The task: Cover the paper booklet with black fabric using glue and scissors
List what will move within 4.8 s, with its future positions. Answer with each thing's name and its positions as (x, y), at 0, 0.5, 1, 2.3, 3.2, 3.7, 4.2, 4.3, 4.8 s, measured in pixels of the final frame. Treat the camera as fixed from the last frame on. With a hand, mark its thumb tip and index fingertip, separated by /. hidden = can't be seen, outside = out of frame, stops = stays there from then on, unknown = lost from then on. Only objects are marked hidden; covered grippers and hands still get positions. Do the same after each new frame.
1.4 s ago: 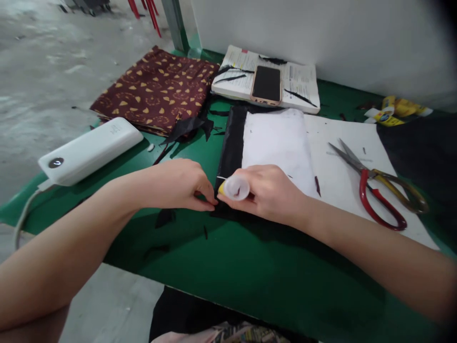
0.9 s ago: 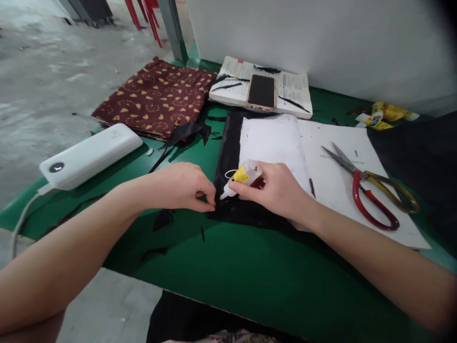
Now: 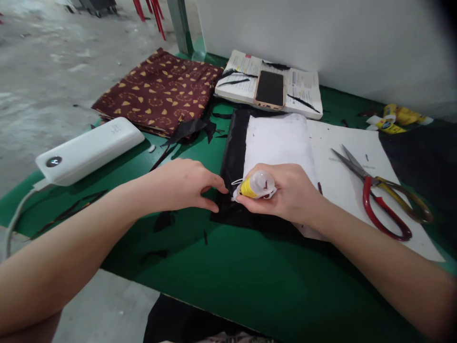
white glue bottle with yellow label: (253, 186) (299, 173) (313, 212) hidden outside outside outside outside outside
paper booklet with black fabric cover: (316, 175) (316, 175) (316, 175) (316, 175) (316, 175) (316, 175) (316, 175) (317, 180) (299, 191)
left hand: (216, 208)/(223, 194) (216, 208)/(223, 194) (223, 197)/(221, 190) (242, 216)/(231, 197) (253, 230)/(238, 202) (237, 153)/(226, 132) (233, 140)/(221, 125) (234, 146)/(219, 124) (212, 163)/(222, 140)
right hand: (238, 200)/(249, 191) (267, 187)/(273, 172) (286, 216)/(276, 192) (389, 221)/(456, 198) (421, 213)/outside (415, 190)/(448, 174) (408, 191)/(437, 176) (408, 190)/(432, 177) (411, 193)/(425, 185)

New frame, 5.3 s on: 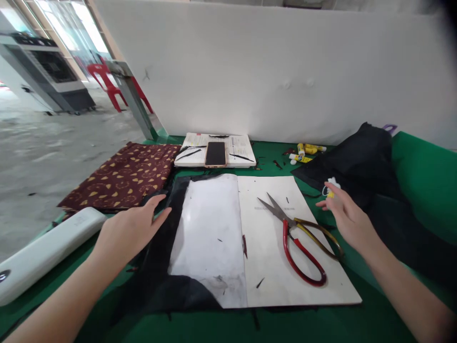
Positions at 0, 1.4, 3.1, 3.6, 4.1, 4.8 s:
white glue bottle with yellow label: (332, 190) (324, 196) stops
scissors with red and olive handles: (294, 231) (309, 208) hidden (339, 194) (306, 209) (306, 210)
paper booklet with black fabric cover: (242, 233) (243, 235) (245, 233) (259, 223) (259, 223) (263, 225)
left hand: (168, 207)/(164, 197) (206, 249)/(191, 267) (227, 289)/(235, 254) (236, 235)/(244, 235) (188, 208)/(194, 207) (178, 204)/(183, 200)
right hand: (327, 200)/(326, 185) (313, 218)/(321, 221) unknown

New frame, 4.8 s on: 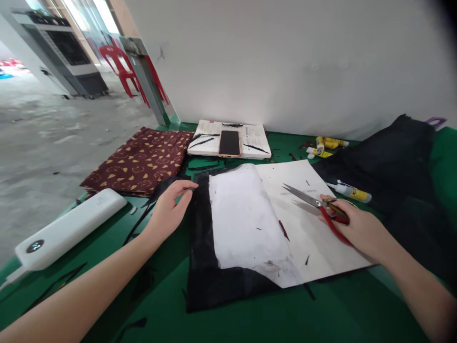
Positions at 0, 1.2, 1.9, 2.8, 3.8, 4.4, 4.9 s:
scissors with red and olive handles: (323, 208) (325, 206) (320, 208) (316, 207) (316, 208) (331, 203) (334, 203)
paper booklet with black fabric cover: (276, 219) (276, 219) (276, 219) (276, 219) (275, 217) (275, 218) (265, 226)
left hand: (192, 192)/(197, 189) (206, 198)/(206, 192) (209, 197)/(206, 190) (209, 198)/(205, 189) (208, 215)/(211, 205) (206, 203)/(206, 204) unknown
right hand: (323, 215)/(326, 210) (316, 219)/(323, 211) (313, 220)/(320, 212) (311, 217)/(319, 210) (313, 218)/(320, 212) (330, 212)/(337, 208) (329, 211)/(336, 208)

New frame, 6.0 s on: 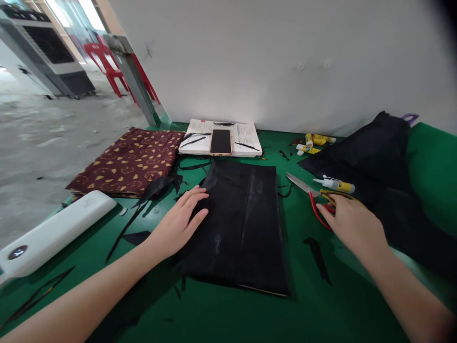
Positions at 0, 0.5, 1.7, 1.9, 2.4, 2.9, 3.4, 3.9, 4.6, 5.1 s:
left hand: (206, 208)/(209, 197) (214, 219)/(218, 209) outside/(318, 287) (259, 212)/(266, 199) (212, 165)/(209, 159) (213, 164)/(209, 160) (212, 162)/(208, 158) (214, 167)/(211, 161) (241, 227)/(242, 197) (239, 226)/(242, 198)
right hand: (322, 204)/(330, 199) (277, 243)/(278, 208) (245, 185)/(256, 166) (250, 181)/(264, 167) (251, 181)/(264, 166) (252, 182)/(264, 166) (251, 182)/(263, 166) (250, 182)/(261, 165) (248, 200)/(237, 181) (233, 318)/(212, 277)

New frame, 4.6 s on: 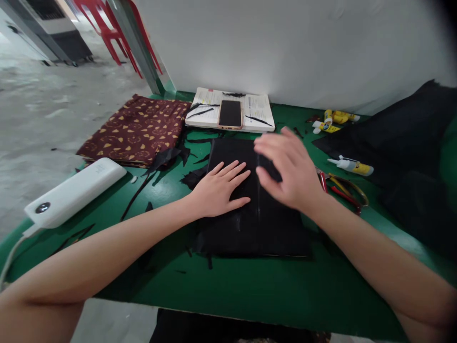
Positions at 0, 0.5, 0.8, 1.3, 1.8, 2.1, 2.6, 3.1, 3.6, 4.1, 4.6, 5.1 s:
left hand: (249, 201)/(251, 172) (248, 199)/(251, 173) (244, 194)/(248, 174) (245, 194)/(248, 175) (245, 193)/(248, 172) (255, 206)/(256, 189) (302, 300)/(325, 254) (313, 290)/(326, 239) (216, 141)/(216, 138) (216, 145)/(213, 139) (219, 137)/(218, 138) (231, 150)/(227, 147)
right hand: (260, 172)/(250, 152) (239, 275)/(221, 241) (242, 256)/(233, 244) (249, 259)/(237, 248) (250, 251)/(251, 198) (286, 182)/(278, 162) (235, 175)/(233, 153) (265, 156)/(275, 142) (275, 151)/(274, 156) (283, 143)/(285, 137) unknown

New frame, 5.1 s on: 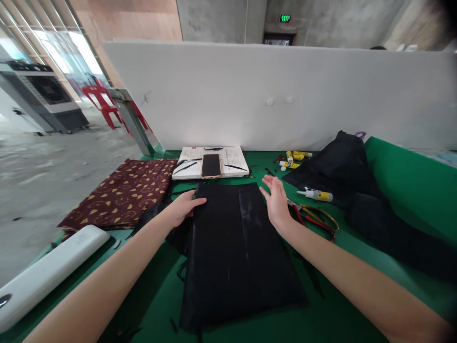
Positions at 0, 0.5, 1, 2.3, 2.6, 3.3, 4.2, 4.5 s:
paper booklet with black fabric cover: (236, 248) (234, 248) (235, 246) (237, 187) (238, 198) (226, 236) (228, 240) (228, 240)
left hand: (212, 199)/(210, 195) (212, 199)/(210, 197) (210, 198)/(208, 194) (174, 191)/(184, 167) (184, 208)/(202, 199) (192, 207)/(195, 195) (204, 196)/(197, 190) (216, 205)/(212, 190)
right hand: (275, 180)/(266, 176) (269, 180)/(265, 176) (258, 183)/(258, 178) (272, 171)/(267, 167) unknown

